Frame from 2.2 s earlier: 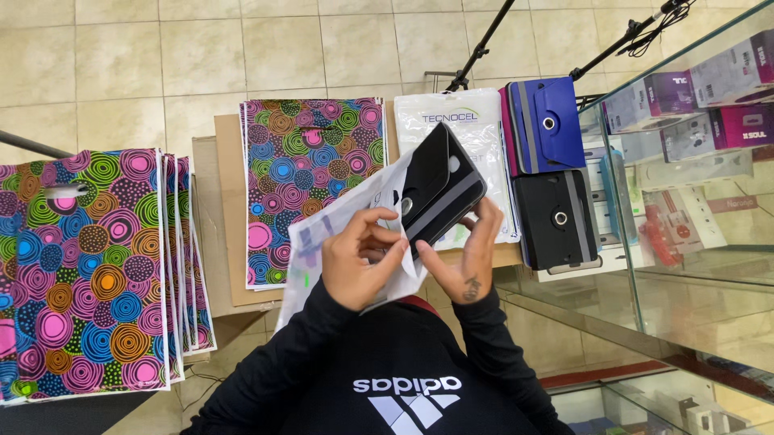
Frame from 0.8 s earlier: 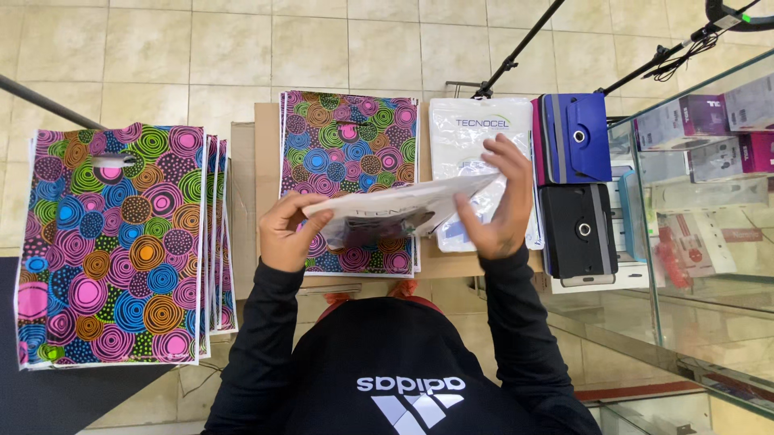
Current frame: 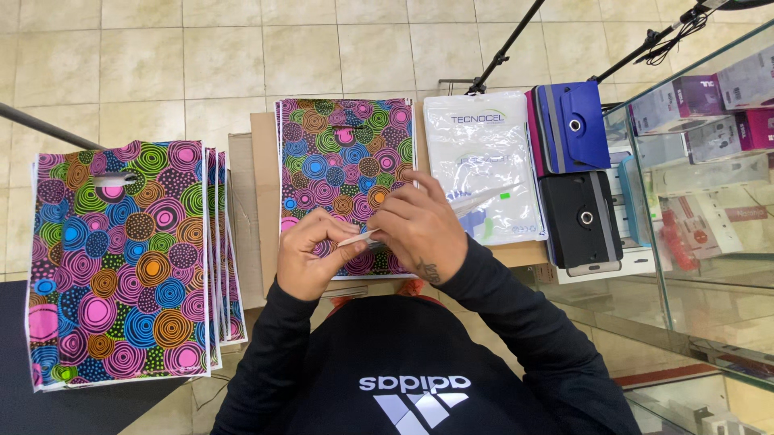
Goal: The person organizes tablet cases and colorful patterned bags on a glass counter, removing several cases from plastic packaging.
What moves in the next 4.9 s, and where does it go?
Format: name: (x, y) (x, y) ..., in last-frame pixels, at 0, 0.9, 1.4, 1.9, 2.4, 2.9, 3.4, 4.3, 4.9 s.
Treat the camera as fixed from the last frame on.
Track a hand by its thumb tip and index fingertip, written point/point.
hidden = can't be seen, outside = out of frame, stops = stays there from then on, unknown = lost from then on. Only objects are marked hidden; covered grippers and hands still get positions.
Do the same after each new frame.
black tablet case: hidden hidden hidden hidden hidden hidden hidden (371, 236) (502, 157)
clear Tecnocel plastic pouch: (441, 213) (387, 241) (392, 242) (414, 232) (424, 230) (428, 228) (420, 227) (389, 221) (584, 123)
left hand: (366, 243)/(354, 243) (361, 248)/(355, 245) (377, 248)/(372, 249) (411, 242)/(410, 228) (422, 240)/(421, 221) (425, 227)/(418, 228) (422, 235)/(417, 223) (346, 218)/(338, 211) (381, 187)/(368, 180)
right hand: (365, 232)/(374, 228) (400, 243)/(410, 229) (402, 241)/(411, 233) (418, 231)/(426, 222) (440, 225)/(447, 222) (448, 223)/(457, 207) (455, 222)/(474, 185) (416, 235)/(421, 214) (542, 191)/(566, 183)

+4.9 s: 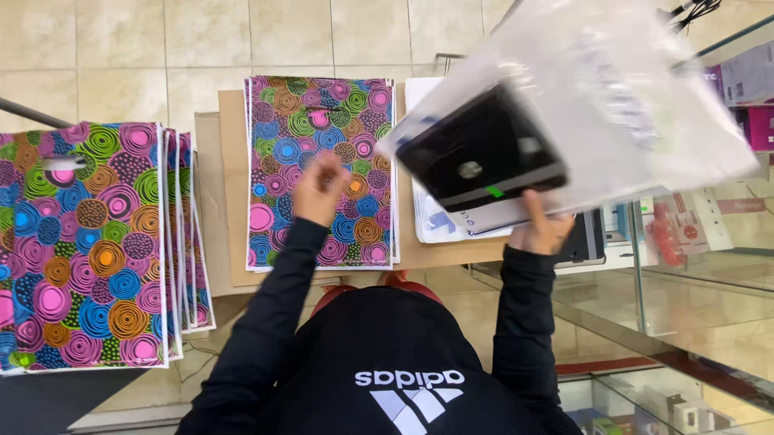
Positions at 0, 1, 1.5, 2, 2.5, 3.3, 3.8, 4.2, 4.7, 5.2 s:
black tablet case: (481, 147) (561, 178) (565, 186) (536, 206) (513, 213) (481, 192) (487, 187) (489, 187) (489, 184) (460, 189)
clear Tecnocel plastic pouch: (568, 115) (632, 165) (631, 176) (609, 192) (576, 193) (531, 194) (544, 192) (552, 193) (552, 191) (514, 179)
colorful circle-patterned bag: (321, 172) (364, 158) (350, 162) (349, 161) (350, 169) (365, 198) (381, 180) (380, 181) (374, 189) (366, 214)
left hand: (353, 175)/(340, 167) (356, 220)/(364, 223) (404, 225)/(393, 215) (425, 231)/(413, 209) (417, 227)/(398, 216) (438, 223)/(426, 223) (443, 240)/(434, 223) (439, 236)/(428, 212) (435, 233)/(437, 207) (432, 197)/(450, 176)
right hand: (520, 187)/(546, 179) (594, 228)/(628, 233) (593, 231)/(630, 242) (562, 245)/(603, 251) (547, 234)/(575, 246) (479, 222)/(501, 230) (482, 237)/(504, 240) (486, 238)/(511, 241) (485, 234)/(512, 238) (454, 226)/(488, 217)

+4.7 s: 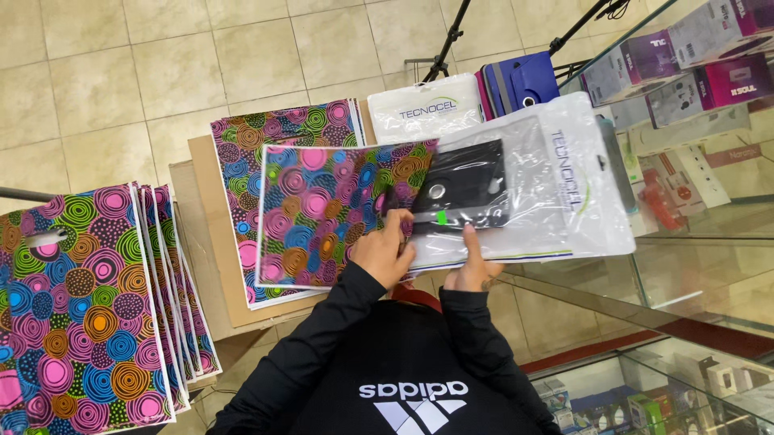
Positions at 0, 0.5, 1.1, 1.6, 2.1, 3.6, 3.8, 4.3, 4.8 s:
black tablet case: (460, 187) (429, 198) (410, 207) (388, 204) (333, 187) hidden hidden hidden hidden
clear Tecnocel plastic pouch: (522, 184) (479, 181) (456, 177) (422, 182) (354, 143) hidden hidden hidden hidden
colorful circle-patterned bag: (341, 215) (333, 243) (346, 258) (339, 234) (287, 251) (261, 282) (168, 394) outside (59, 317)
left hand: (410, 247)/(408, 221) (399, 213)/(412, 191) (346, 220)/(352, 196) (339, 207)/(337, 179) (296, 227)/(278, 199) (177, 399)/(134, 406) outside outside (157, 339)/(97, 328)
right hand: (464, 237)/(493, 236) (429, 236)/(463, 221) (413, 253)/(434, 233) (406, 273)/(435, 220) (424, 216)/(468, 157) (364, 161)/(361, 151) (266, 180)/(248, 175) (122, 193)/(112, 191) (185, 162)/(194, 159)

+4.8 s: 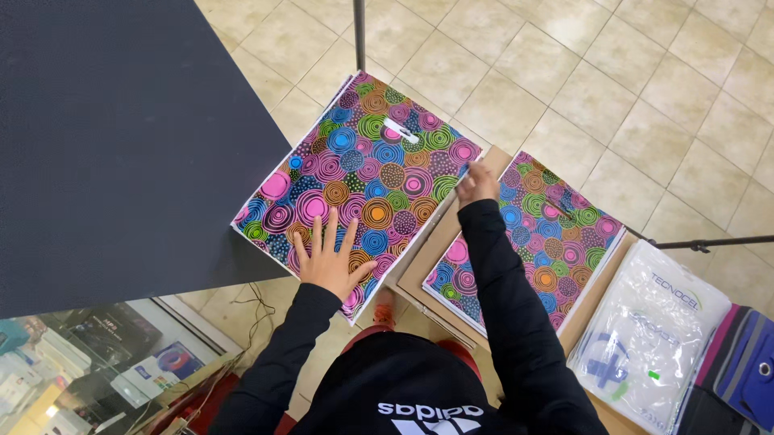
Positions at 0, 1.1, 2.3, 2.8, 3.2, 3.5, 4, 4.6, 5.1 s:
colorful circle-patterned bag: (358, 191) hidden hidden (310, 184) stops
blue tablet case: (747, 369) (747, 369) (682, 389) (751, 408) (739, 421) (731, 418) (709, 421) (652, 369) (616, 401)
clear Tecnocel plastic pouch: (647, 336) (647, 336) (647, 336) (619, 333) (615, 331) (534, 287) (533, 279) (534, 281) (556, 277)
left hand: (377, 259)/(356, 215) (602, 405)/(607, 393) (654, 413)/(653, 392) (574, 396)/(583, 390) (554, 368)/(550, 369) (489, 276)/(500, 277) (599, 342)/(605, 299) (569, 353)/(548, 321) (586, 341)/(564, 337)
right hand: (471, 161)/(476, 164) outside outside outside outside outside outside (664, 431)/(687, 422) outside

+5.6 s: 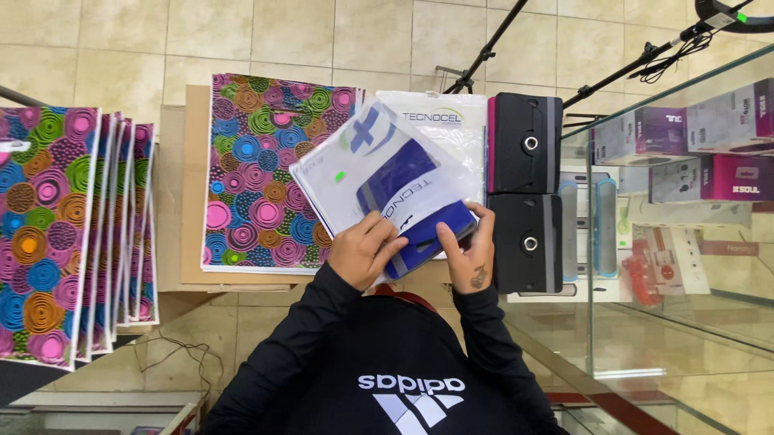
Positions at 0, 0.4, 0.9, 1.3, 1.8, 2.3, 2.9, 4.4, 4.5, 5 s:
blue tablet case: (415, 208) (335, 195) (309, 225) (282, 245) (273, 258) (267, 259) hidden (294, 257) (293, 256) (291, 248)
clear Tecnocel plastic pouch: (381, 179) (346, 178) (290, 195) (296, 223) (347, 217) (351, 220) (360, 226) (305, 248) (300, 247) (299, 238)
left hand: (406, 240)/(390, 244) (323, 175)/(323, 194) (219, 177)/(173, 149) (239, 210)/(248, 208) (262, 244)/(254, 237) (262, 248)/(248, 239) (263, 259)/(248, 249) (277, 253)/(267, 250) (274, 253)/(265, 249) (259, 244)/(253, 241)
right hand: (440, 224)/(464, 206) (371, 273)/(397, 196) (367, 197)/(371, 195) (348, 188)/(359, 168) (272, 232)/(278, 227) (270, 234)/(278, 227) (264, 244)/(280, 245) (314, 244)/(321, 231) (323, 237)/(332, 232) (337, 232)/(347, 227)

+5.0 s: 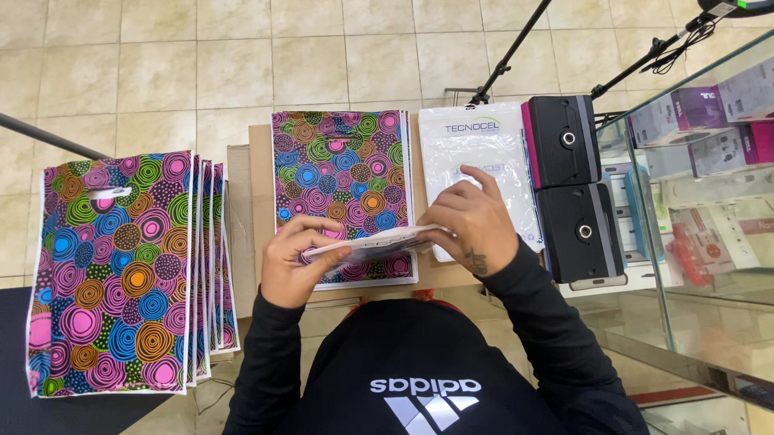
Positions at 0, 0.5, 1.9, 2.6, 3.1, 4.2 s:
blue tablet case: (377, 250) (377, 252) (382, 258) (440, 217) (468, 197) (567, 203)
clear Tecnocel plastic pouch: (381, 242) (381, 243) (395, 244) (401, 246) (496, 142) (625, 165)
colorful circle-patterned bag: (342, 193) (342, 193) (342, 193) (342, 193) (342, 193) (365, 175)
left hand: (350, 249)/(344, 246) (342, 252)/(335, 250) (339, 260)/(331, 257) (350, 248)/(348, 253) (360, 161)/(338, 138) (396, 248)/(398, 245)
right hand: (415, 232)/(426, 225) (433, 227)/(443, 222) (449, 230)/(461, 184) (474, 278)/(471, 179) (493, 216)/(506, 206) (588, 229)/(615, 228)

